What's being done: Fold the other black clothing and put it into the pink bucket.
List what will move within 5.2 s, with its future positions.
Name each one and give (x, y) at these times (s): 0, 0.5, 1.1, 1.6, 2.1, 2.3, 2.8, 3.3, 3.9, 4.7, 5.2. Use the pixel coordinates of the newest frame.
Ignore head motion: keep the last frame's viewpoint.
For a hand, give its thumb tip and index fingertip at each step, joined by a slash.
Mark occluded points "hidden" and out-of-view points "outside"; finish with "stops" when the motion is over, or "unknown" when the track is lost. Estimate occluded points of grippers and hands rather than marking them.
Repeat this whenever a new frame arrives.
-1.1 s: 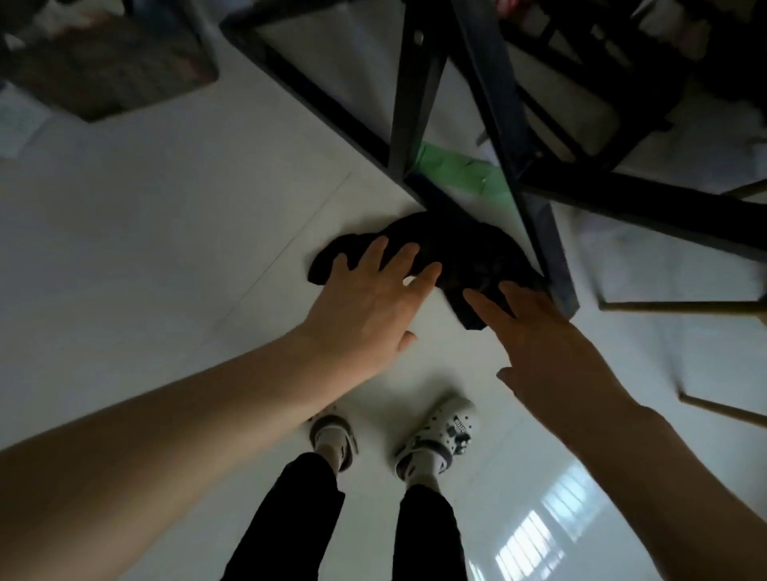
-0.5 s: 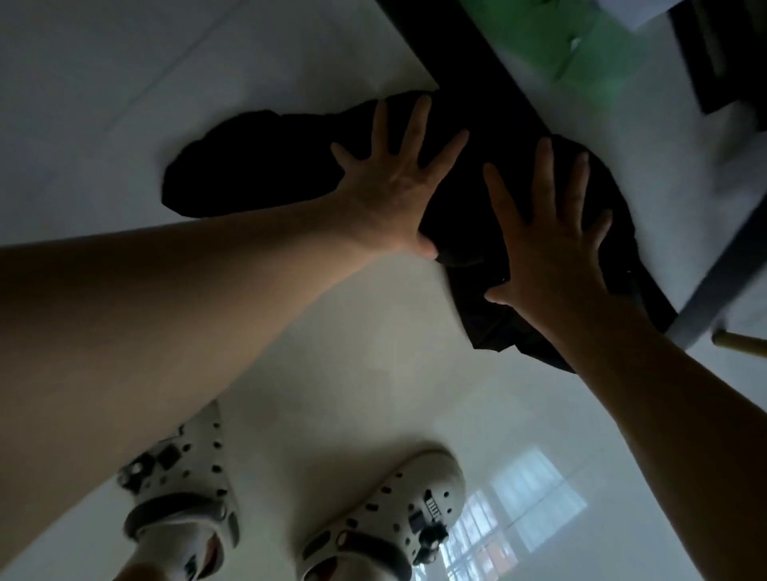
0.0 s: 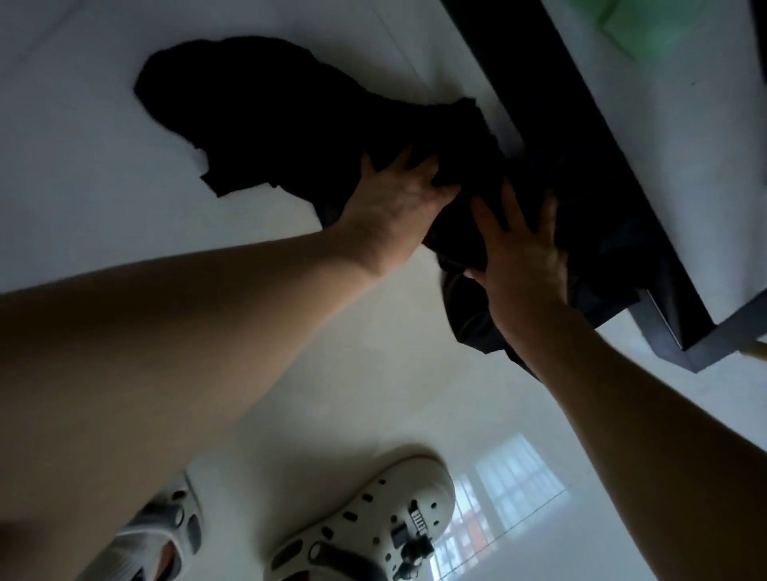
left hand: (422, 217)/(457, 176) (233, 402)/(310, 367) unknown
right hand: (472, 273)/(478, 197) (428, 416)/(401, 384) unknown

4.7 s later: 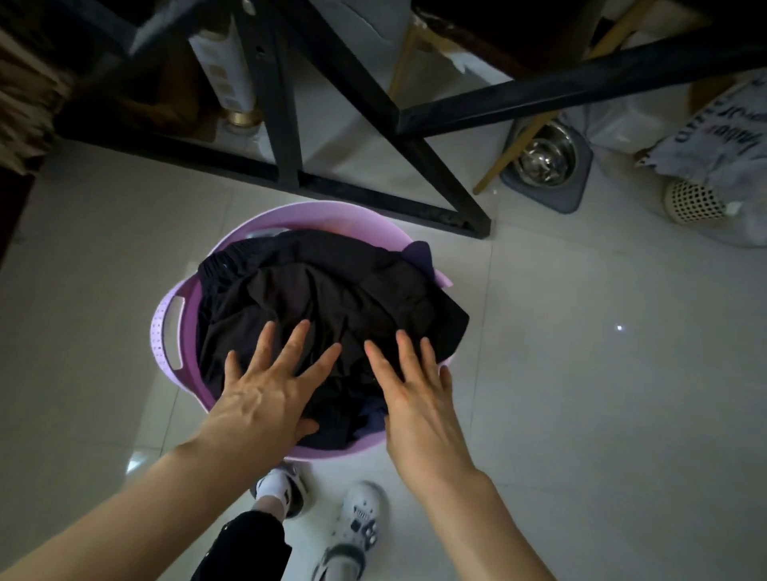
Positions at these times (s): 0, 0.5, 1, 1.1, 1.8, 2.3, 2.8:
black garment: (336, 326) (336, 326) (334, 359) (330, 361) (314, 340) stops
left hand: (317, 415)/(338, 335) (314, 437)/(320, 359) (321, 427)/(321, 357) (322, 444)/(319, 365) (269, 405)/(301, 368) (284, 414)/(312, 368) (284, 434)/(303, 394)
right hand: (403, 399)/(373, 328) (386, 398)/(397, 331) (352, 402)/(373, 355) (347, 426)/(372, 360) (330, 426)/(356, 361) (348, 426)/(365, 356) (364, 445)/(361, 405)

